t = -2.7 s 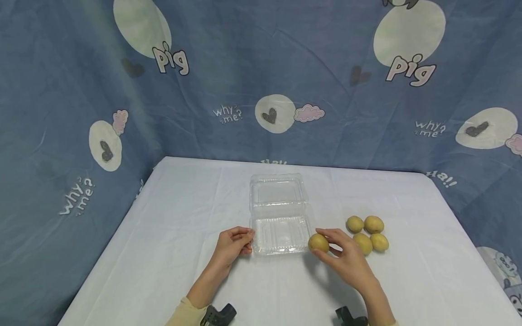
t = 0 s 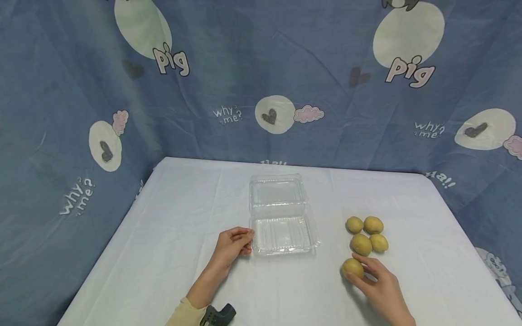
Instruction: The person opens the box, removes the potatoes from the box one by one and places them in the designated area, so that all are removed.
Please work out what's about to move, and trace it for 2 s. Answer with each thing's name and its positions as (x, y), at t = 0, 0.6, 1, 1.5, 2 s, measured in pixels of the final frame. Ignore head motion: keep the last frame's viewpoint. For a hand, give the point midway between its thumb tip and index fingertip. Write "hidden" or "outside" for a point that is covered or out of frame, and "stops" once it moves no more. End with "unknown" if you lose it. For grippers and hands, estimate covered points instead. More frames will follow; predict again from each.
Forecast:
small yellow potato: (352, 268) (365, 271) (370, 268) (373, 263) (377, 262)
right hand: (340, 263) (352, 264) (358, 263) (361, 259) (366, 258)

